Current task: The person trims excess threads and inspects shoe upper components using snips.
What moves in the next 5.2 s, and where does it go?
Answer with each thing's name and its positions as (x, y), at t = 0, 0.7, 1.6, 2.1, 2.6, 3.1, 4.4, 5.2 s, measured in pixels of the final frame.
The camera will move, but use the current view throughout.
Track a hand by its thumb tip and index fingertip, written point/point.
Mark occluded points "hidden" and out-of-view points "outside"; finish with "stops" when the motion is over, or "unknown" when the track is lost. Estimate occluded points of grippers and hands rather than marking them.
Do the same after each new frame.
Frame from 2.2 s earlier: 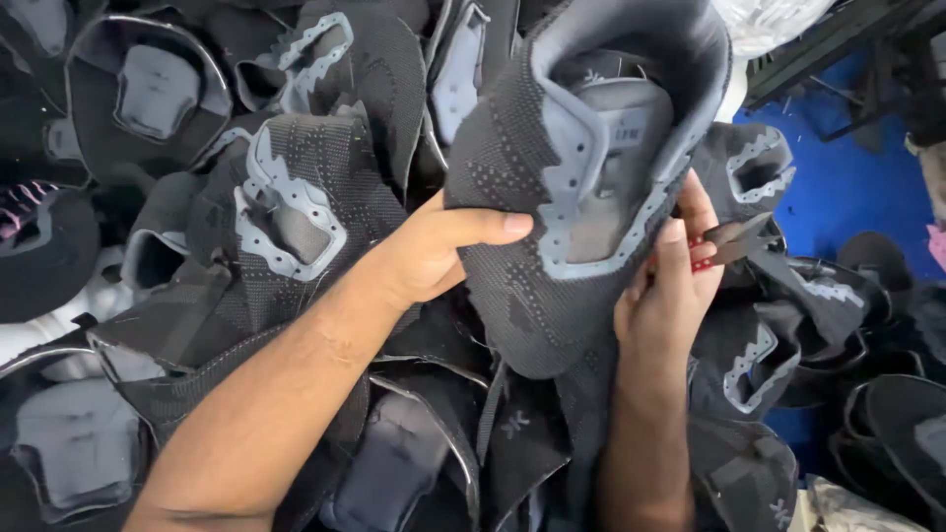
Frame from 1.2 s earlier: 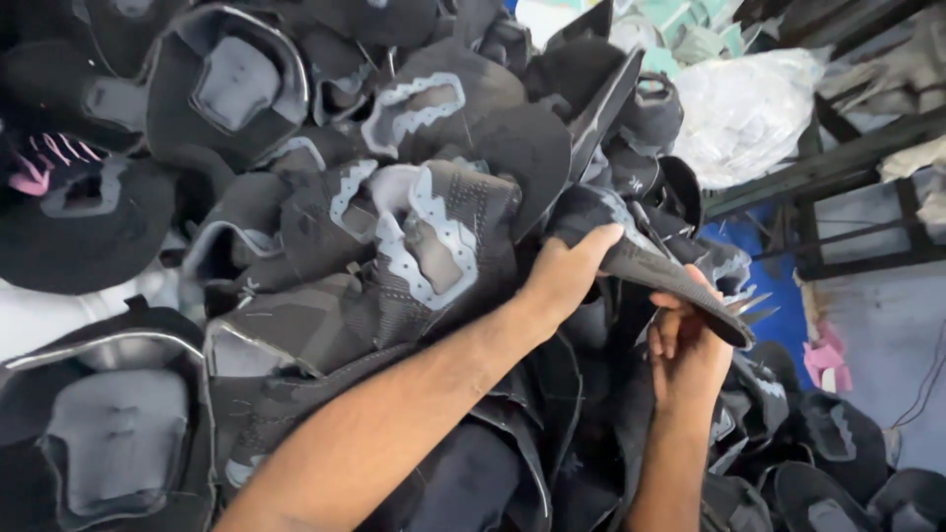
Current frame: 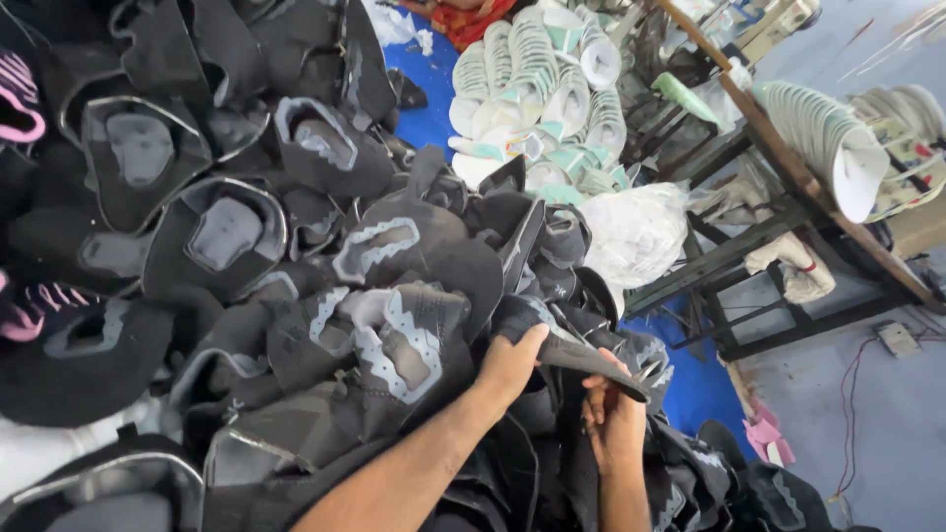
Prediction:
red-handled thread snips: hidden hidden hidden (645, 377) (646, 393) (659, 380) (671, 391) (633, 404)
black knit shoe upper with grey eyelet trim: (562, 343) (565, 348) (568, 348) (589, 321) (607, 360) (654, 365) (637, 362) outside
left hand: (540, 327)/(544, 337) (546, 331)/(550, 342) (536, 331)/(538, 345) (561, 331)/(572, 318) (547, 328)/(546, 324) (586, 396)/(572, 436) (541, 318)/(539, 307) outside/(667, 511)
right hand: (625, 366)/(601, 351) (625, 369)/(599, 353) (623, 371)/(601, 355) (618, 366)/(615, 343) (618, 375)/(615, 355) (642, 364)/(638, 349) (650, 377)/(633, 354) (660, 390)/(632, 381)

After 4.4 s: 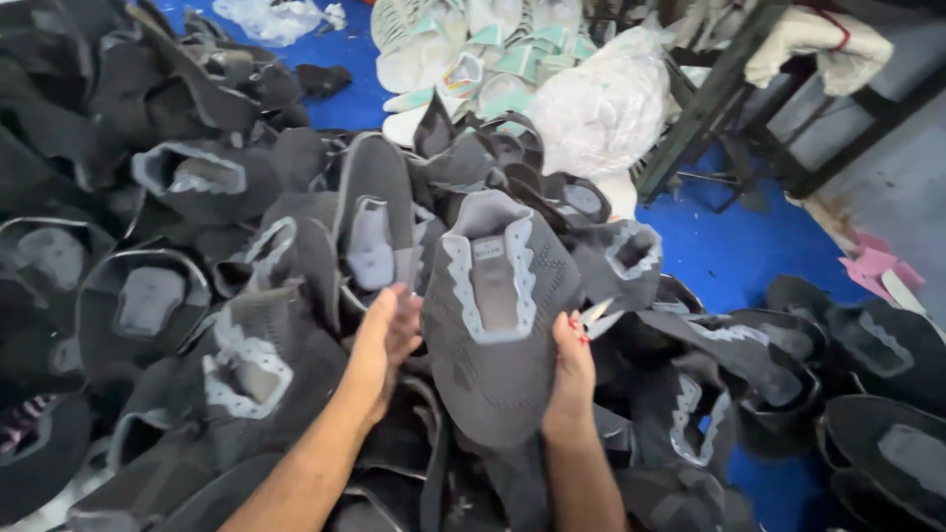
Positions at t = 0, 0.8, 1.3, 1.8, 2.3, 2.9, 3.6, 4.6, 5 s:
red-handled thread snips: (594, 324) (568, 349) (570, 329) (619, 330) (591, 323) (571, 330) hidden (510, 354) (538, 336)
black knit shoe upper with grey eyelet trim: (498, 313) outside hidden hidden hidden hidden hidden hidden hidden
black knit shoe upper with grey eyelet trim: (372, 222) (372, 222) (372, 222) (372, 222) (342, 204) (449, 278) (544, 410) (394, 448) (397, 441)
left hand: (396, 297)/(415, 281) outside/(527, 488) (350, 287)/(307, 242) (391, 298)/(357, 247) (346, 214)/(279, 169) (453, 357)/(445, 362) (429, 332)/(439, 326) (400, 395)/(420, 333) (417, 385)/(424, 317)
right hand: (559, 317)/(542, 294) (601, 321)/(554, 324) (597, 309)/(555, 313) (631, 305)/(602, 309) (592, 299)/(569, 307) (572, 306)/(546, 297) (630, 303)/(607, 312) (480, 347)/(461, 345) (507, 324)/(491, 325)

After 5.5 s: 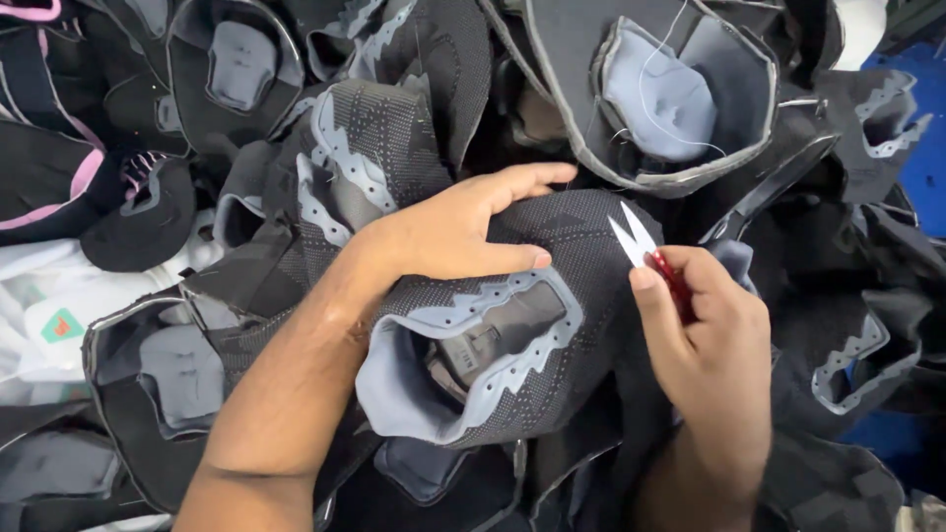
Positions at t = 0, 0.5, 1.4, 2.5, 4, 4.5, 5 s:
red-handled thread snips: (650, 259) (608, 233) (627, 184) (762, 274) (634, 241) (646, 240) (649, 244)
black knit shoe upper with grey eyelet trim: (510, 318) (490, 324) (499, 325) (607, 292) (576, 161) (571, 157) (572, 165)
left hand: (541, 264)/(569, 171) (536, 266)/(575, 166) (533, 272)/(520, 117) (564, 361)/(600, 348) (537, 204)/(551, 163) (533, 196)/(545, 147) (531, 193)/(544, 142)
right hand: (641, 265)/(651, 264) (604, 234)/(625, 265) (640, 206)/(632, 243) (694, 266)/(713, 261) (609, 248)/(646, 248) (620, 244)/(653, 246) (638, 242)/(659, 259)

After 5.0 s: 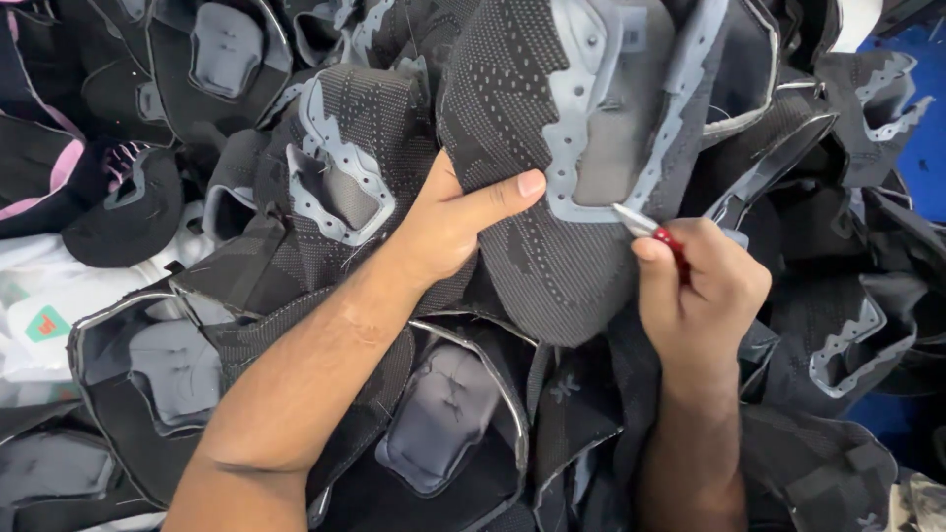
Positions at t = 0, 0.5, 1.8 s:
red-handled thread snips: (652, 232) (626, 239) (750, 212)
left hand: (533, 184)/(544, 132) (545, 194)/(557, 162) (582, 354)/(550, 350)
right hand: (641, 230)/(662, 247) (596, 249)/(640, 244) (700, 193)/(691, 216)

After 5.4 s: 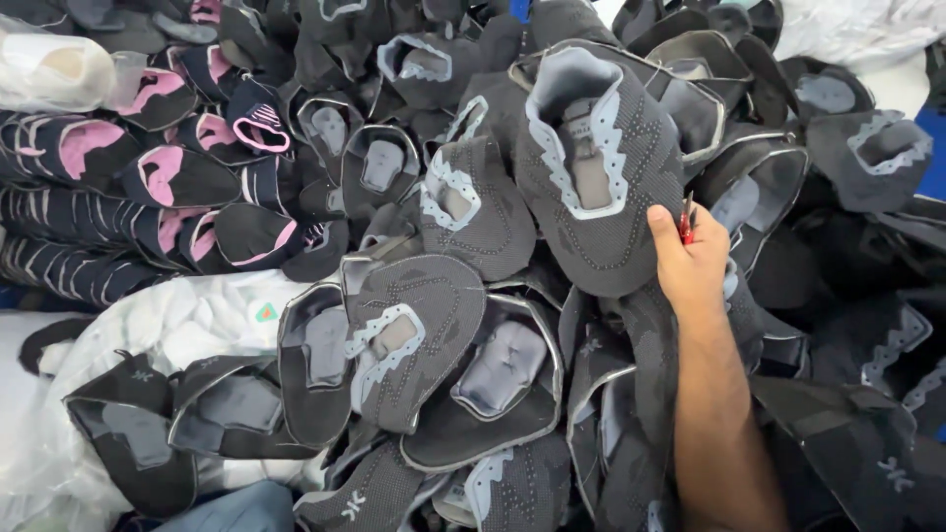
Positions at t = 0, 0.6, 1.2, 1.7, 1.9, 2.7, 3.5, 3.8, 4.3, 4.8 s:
red-handled thread snips: (687, 222) (711, 206) (729, 214) (717, 211) (716, 208) (718, 233) (642, 238) (630, 236) (637, 233) (642, 232)
black knit shoe upper with grey eyelet trim: (594, 166) (610, 159) (625, 154) (610, 163) (603, 171) (585, 174) (604, 168) (563, 162) (569, 159) (574, 159)
right hand: (656, 208)/(656, 215) (684, 217)/(697, 225) (694, 197)/(705, 199) (682, 198)/(695, 222) (686, 202)/(691, 224) (715, 242)/(700, 205) (634, 242)/(653, 243) (613, 241)/(637, 235) (623, 240)/(644, 239) (627, 238)/(648, 235)

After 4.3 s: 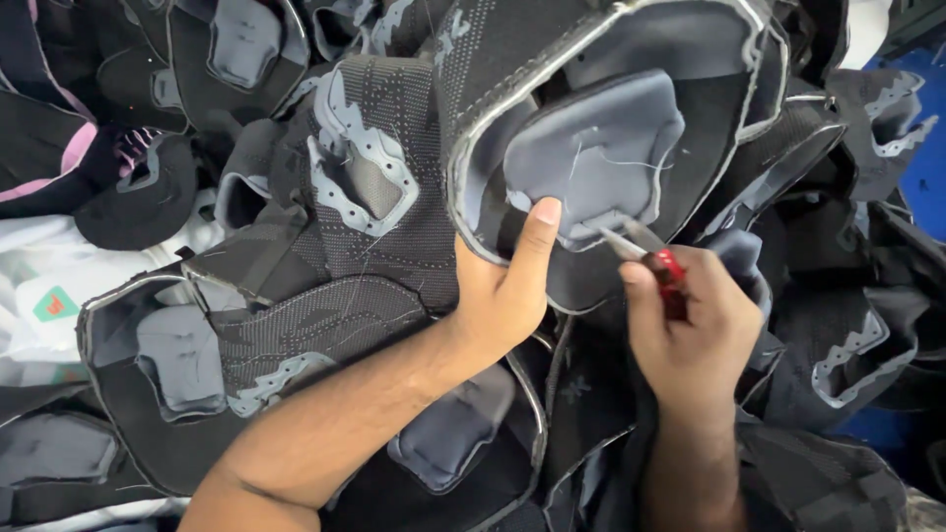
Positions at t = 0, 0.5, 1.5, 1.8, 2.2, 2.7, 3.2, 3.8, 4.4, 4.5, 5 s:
red-handled thread snips: (652, 257) (660, 257) (634, 272) (639, 275) (639, 268) (639, 268) (629, 269) (793, 303) (777, 327) (741, 302) (654, 259)
black knit shoe upper with grey eyelet trim: (599, 140) (610, 144) (618, 156) (649, 149) (623, 149) (638, 155) (639, 156) (648, 207) (599, 232) (609, 241) (590, 200)
left hand: (549, 208)/(540, 161) (555, 215)/(548, 172) (546, 216)/(554, 176) (562, 230)/(578, 205) (550, 217)/(547, 172) (557, 218)/(559, 178) (565, 221)/(561, 174) (472, 206)/(559, 201) (558, 192)/(571, 142) (575, 210)/(584, 163) (545, 200)/(550, 183)
right hand: (632, 264)/(658, 266) (638, 262)/(667, 262) (606, 284)/(644, 281) (612, 283)/(643, 275) (622, 281)/(651, 282) (612, 274)/(655, 264) (629, 280)/(644, 287) (746, 277)/(753, 254) (752, 336)/(747, 292) (735, 306)/(726, 288) (630, 261)/(660, 265)

